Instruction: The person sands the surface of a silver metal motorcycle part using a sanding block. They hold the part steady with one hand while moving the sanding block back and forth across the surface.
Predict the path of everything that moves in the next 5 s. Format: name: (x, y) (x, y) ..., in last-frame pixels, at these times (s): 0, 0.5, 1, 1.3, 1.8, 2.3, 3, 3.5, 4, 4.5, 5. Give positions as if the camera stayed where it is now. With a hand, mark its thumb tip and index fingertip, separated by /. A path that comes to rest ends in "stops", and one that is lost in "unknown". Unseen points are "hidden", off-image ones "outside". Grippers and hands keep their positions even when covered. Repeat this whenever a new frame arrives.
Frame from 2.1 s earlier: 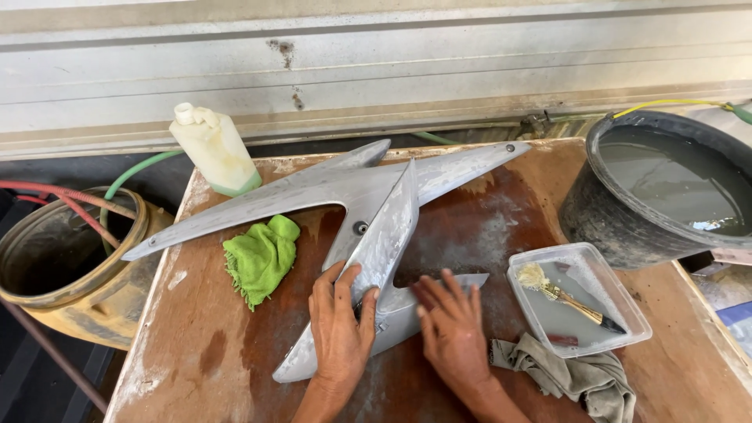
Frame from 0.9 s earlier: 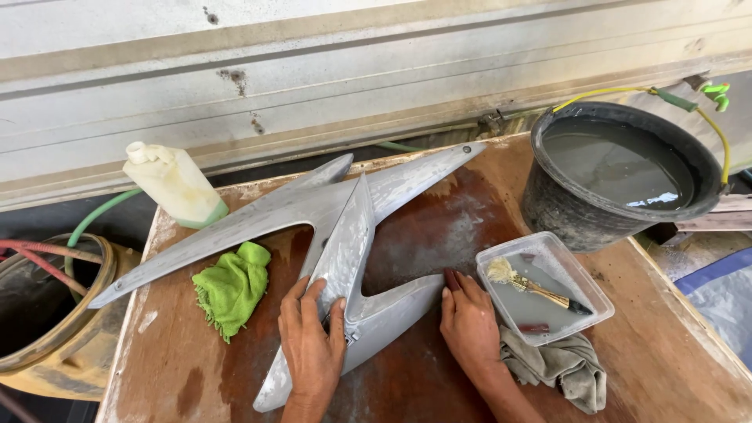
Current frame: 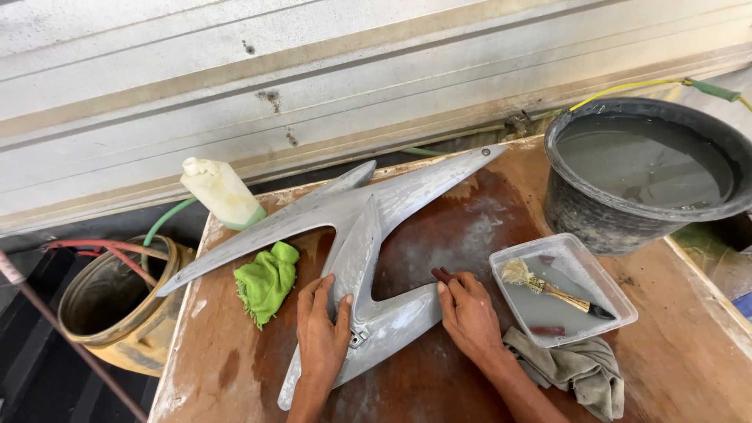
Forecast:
V-shaped silver motorcycle panel: (364, 316) (388, 332) (389, 339) (390, 340) (383, 343) (378, 345) (379, 343) (378, 342) (379, 342) (384, 335) (385, 334)
dark red sanding block: (444, 277) (465, 297) (461, 301) (429, 337) (400, 347) (400, 349) (403, 349) (394, 343) (409, 339) (447, 333) (456, 338)
left hand: (349, 300)/(332, 280) (373, 307)/(361, 289) (369, 311)/(362, 292) (375, 334)/(363, 307) (371, 332)/(361, 307) stops
right hand: (441, 289)/(442, 279) (463, 303)/(468, 305) (459, 314)/(463, 307) (427, 360)/(428, 348) (404, 360)/(393, 342) (408, 363)/(394, 346) (410, 362)/(395, 345) (398, 356)/(386, 340) (410, 353)/(405, 341) (444, 351)/(447, 347) (453, 359)/(453, 340)

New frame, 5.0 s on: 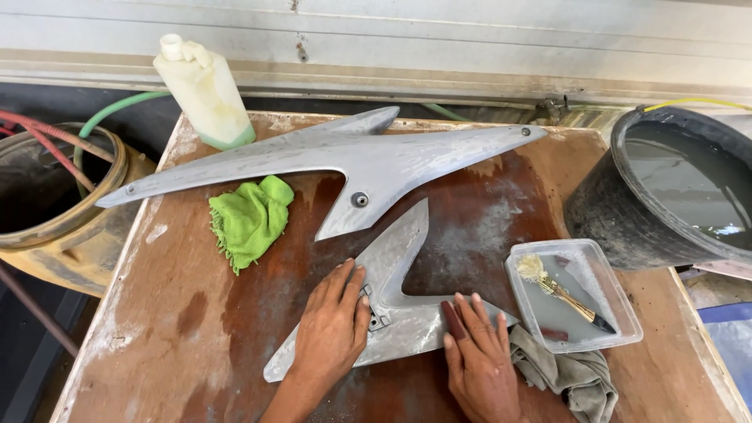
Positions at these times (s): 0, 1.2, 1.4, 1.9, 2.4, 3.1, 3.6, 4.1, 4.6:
V-shaped silver motorcycle panel: (385, 308) (384, 304) (387, 304) (377, 319) (377, 319) (384, 314) (383, 324) (319, 339) (317, 332)
dark red sanding block: (454, 321) (470, 317) (478, 314) (556, 308) (556, 307) (451, 335) (455, 316) (382, 305) (377, 290)
left hand: (365, 302)/(360, 271) (412, 362)/(397, 299) (413, 353)/(396, 302) (540, 343)/(538, 308) (551, 339)/(529, 331) (371, 296)/(356, 270) (365, 314)/(334, 284) (280, 354)/(253, 335) (277, 357)/(257, 333)
right hand: (448, 343)/(449, 323) (465, 339)/(469, 341) (472, 336)/(471, 321) (555, 315)/(560, 316) (556, 321)/(550, 317) (451, 361)/(446, 329) (450, 338)/(446, 309) (382, 328)/(373, 300) (375, 313)/(373, 283)

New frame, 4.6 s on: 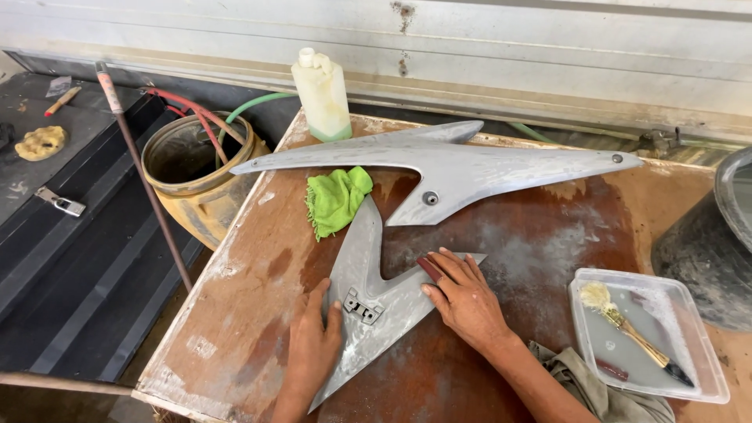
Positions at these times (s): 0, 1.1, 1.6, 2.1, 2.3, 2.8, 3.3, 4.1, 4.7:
V-shaped silver motorcycle panel: (372, 297) (391, 289) (388, 290) (380, 298) (382, 299) (376, 300) stops
dark red sanding block: (431, 270) (418, 325) (434, 314) (412, 334) (414, 330) (402, 337) (400, 334) (407, 328) (408, 324)
left hand: (337, 305)/(326, 284) (402, 280)/(408, 268) (390, 278)/(408, 261) (386, 283)/(405, 268) (388, 284)/(405, 269) (387, 283)/(401, 268) stops
right hand: (425, 289)/(428, 264) (414, 351)/(411, 310) (429, 332)/(427, 302) (413, 347)/(409, 335) (414, 341)/(406, 326) (404, 348)/(397, 334) (397, 341)/(391, 325) (401, 335)/(399, 322) (402, 332)/(398, 318)

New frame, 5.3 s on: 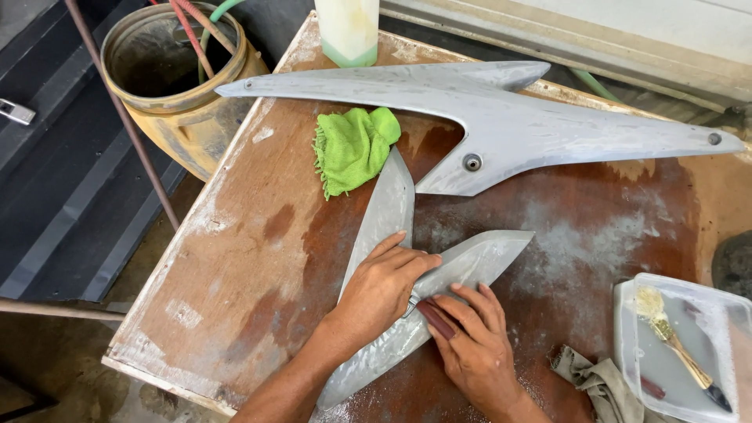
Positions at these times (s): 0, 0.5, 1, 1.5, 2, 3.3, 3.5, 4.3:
dark red sanding block: (436, 318) (417, 343) (434, 338) (446, 337) (433, 362) (428, 328) (420, 340) (436, 305)
left hand: (416, 276)/(434, 262) (416, 278)/(435, 261) (416, 277)/(436, 261) (416, 274)/(437, 261) (418, 274)/(439, 261) (416, 275)/(434, 261) (413, 277)/(435, 262) (409, 274)/(433, 245)
right hand: (430, 326)/(425, 308) (414, 355)/(410, 339) (430, 352)/(427, 333) (441, 352)/(442, 338) (427, 371)/(426, 360) (424, 337)/(422, 322) (418, 352)/(415, 337) (429, 315)/(427, 311)

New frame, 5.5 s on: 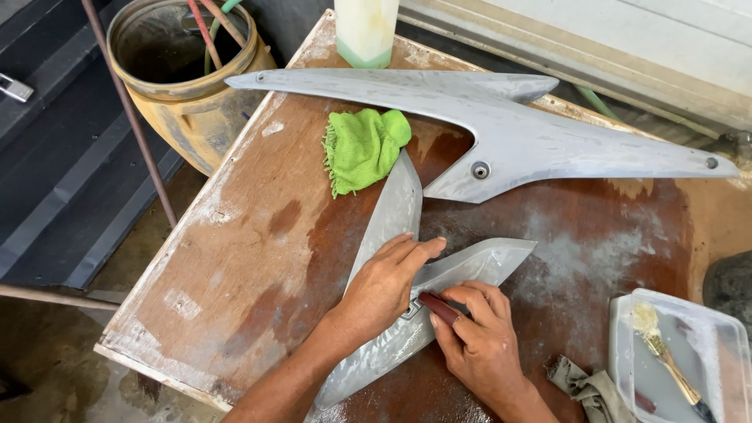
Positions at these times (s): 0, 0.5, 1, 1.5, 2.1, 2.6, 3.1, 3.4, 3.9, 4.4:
dark red sanding block: (439, 308) (432, 313) (455, 306) (439, 309) (446, 299) (452, 293) (455, 289) (455, 289) (461, 289) (443, 309)
right hand: (433, 319)/(431, 309) (426, 321)/(423, 312) (448, 314)/(444, 304) (430, 318)/(429, 310) (439, 309)/(437, 298) (439, 299)/(442, 291) (449, 302)/(449, 287) (448, 304)/(447, 285) (453, 304)/(451, 291) (443, 322)/(437, 304)

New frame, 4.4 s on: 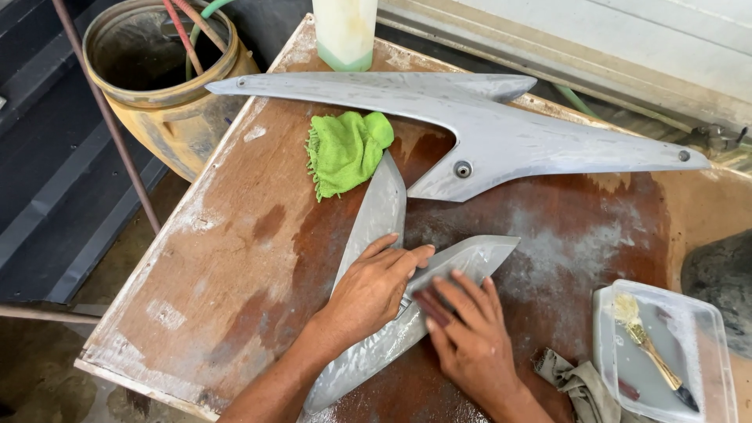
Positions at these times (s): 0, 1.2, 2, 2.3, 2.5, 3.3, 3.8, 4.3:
dark red sanding block: (431, 307) (420, 338) (429, 333) (429, 339) (403, 367) (413, 356) (451, 323) (453, 324)
right hand: (431, 320)/(425, 302) (414, 348)/(412, 336) (428, 343)/(426, 333) (423, 352)/(419, 337) (399, 378)/(394, 356) (411, 365)/(406, 342) (444, 337)/(443, 315) (448, 337)/(447, 317)

